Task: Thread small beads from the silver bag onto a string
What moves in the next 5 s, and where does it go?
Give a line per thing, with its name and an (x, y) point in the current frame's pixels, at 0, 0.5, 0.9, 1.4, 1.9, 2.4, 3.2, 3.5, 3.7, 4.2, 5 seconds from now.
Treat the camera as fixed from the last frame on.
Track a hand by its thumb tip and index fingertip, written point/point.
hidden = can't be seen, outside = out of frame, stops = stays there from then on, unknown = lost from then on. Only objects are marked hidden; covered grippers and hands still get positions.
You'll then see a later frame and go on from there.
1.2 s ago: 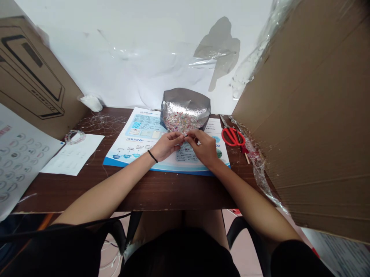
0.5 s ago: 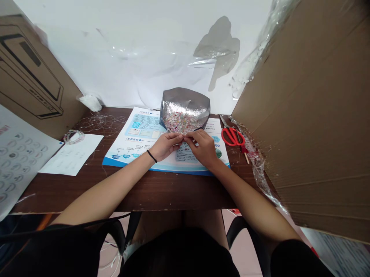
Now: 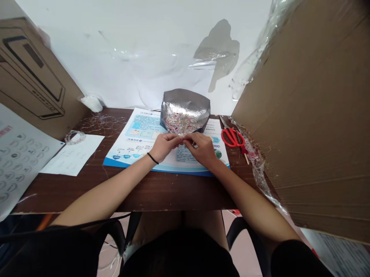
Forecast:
clear string with small pink beads: (179, 145) (161, 150) (159, 151) (159, 152) (160, 154) (162, 154) (164, 152) (181, 139) (182, 141) (187, 142) (165, 148)
left hand: (184, 138)/(182, 143) (155, 116)/(153, 121) (135, 114)/(135, 115) (136, 116)/(132, 118) (167, 147)/(163, 147) (161, 147)/(157, 151) (172, 134)/(175, 132) (179, 136)/(184, 129) (183, 139)/(185, 122) (185, 141)/(186, 124) (189, 122)/(188, 127)
right hand: (185, 141)/(184, 140) (185, 145)/(183, 146) (185, 148)/(184, 148) (188, 139)/(189, 139) (190, 137)/(191, 138) (187, 142)/(186, 142) (193, 133)/(193, 139) (190, 134)/(188, 139) (187, 136)/(182, 134) (191, 132)/(189, 135) (204, 125)/(200, 128)

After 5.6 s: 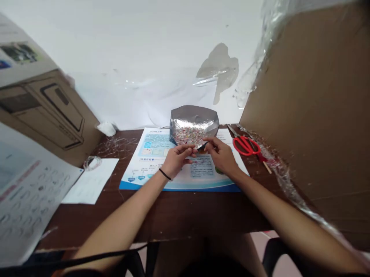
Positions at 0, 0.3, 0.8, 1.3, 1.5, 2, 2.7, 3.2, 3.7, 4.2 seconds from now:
clear string with small pink beads: (195, 152) (197, 153) (197, 154) (198, 158) (199, 157) (198, 158) (196, 160) stops
left hand: (193, 149)/(195, 146) (198, 153)/(199, 150) (196, 152)/(199, 148) (198, 152)/(199, 153) stops
right hand: (208, 145)/(202, 140) (203, 149)/(201, 149) (202, 150)/(200, 150) (203, 153)/(203, 154) stops

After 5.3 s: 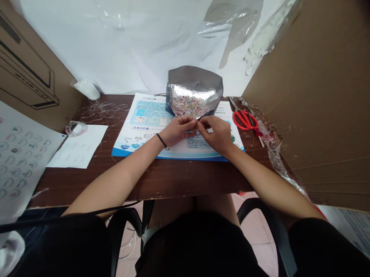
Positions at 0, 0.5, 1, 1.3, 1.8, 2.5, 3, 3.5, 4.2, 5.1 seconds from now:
clear string with small pink beads: (193, 130) (193, 130) (189, 131) (174, 136) (170, 137) (170, 138) (193, 124) (192, 126) (173, 138) (193, 127)
left hand: (197, 122)/(195, 125) (197, 121)/(195, 125) (196, 118)/(193, 125) (173, 101)/(173, 109) (139, 93)/(142, 98) (126, 92)/(130, 96) (199, 125)/(198, 128) (193, 126)/(191, 131) (190, 115)/(188, 118) (195, 120)/(194, 119)
right hand: (200, 124)/(200, 126) (198, 124)/(196, 123) (198, 126)/(196, 125) (196, 129)/(194, 128) (196, 130)/(194, 130) (200, 128)/(198, 128) (194, 125)/(194, 115) (194, 129)/(191, 125) (200, 121)/(198, 123) (202, 120)/(199, 121)

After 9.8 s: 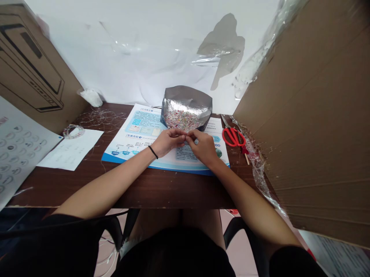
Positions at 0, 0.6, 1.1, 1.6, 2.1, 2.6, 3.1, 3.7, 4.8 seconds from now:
clear string with small pink beads: (183, 142) (182, 143) (179, 143) (166, 145) (159, 147) (158, 147) (160, 146) (181, 139) (165, 148)
left hand: (185, 138)/(184, 135) (186, 135)/(185, 137) (185, 132)/(181, 139) (168, 118)/(169, 125) (143, 108)/(145, 116) unknown

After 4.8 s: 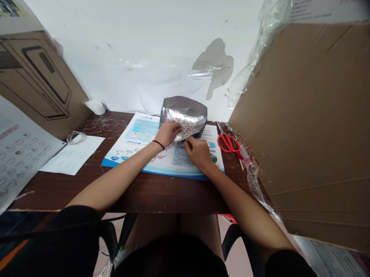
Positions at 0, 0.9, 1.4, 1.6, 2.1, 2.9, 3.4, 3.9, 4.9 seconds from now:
clear string with small pink beads: (162, 154) (179, 148) (180, 149) (179, 149) (180, 148) (179, 148) (179, 148) (178, 148) (161, 152)
left hand: (182, 130)/(182, 132) (182, 142)/(183, 140) (182, 141)/(181, 140) (182, 140)/(181, 140) (182, 141)/(181, 141) (183, 142)/(182, 141) (183, 141)/(181, 141) (182, 143)/(181, 143) (158, 128)/(156, 127)

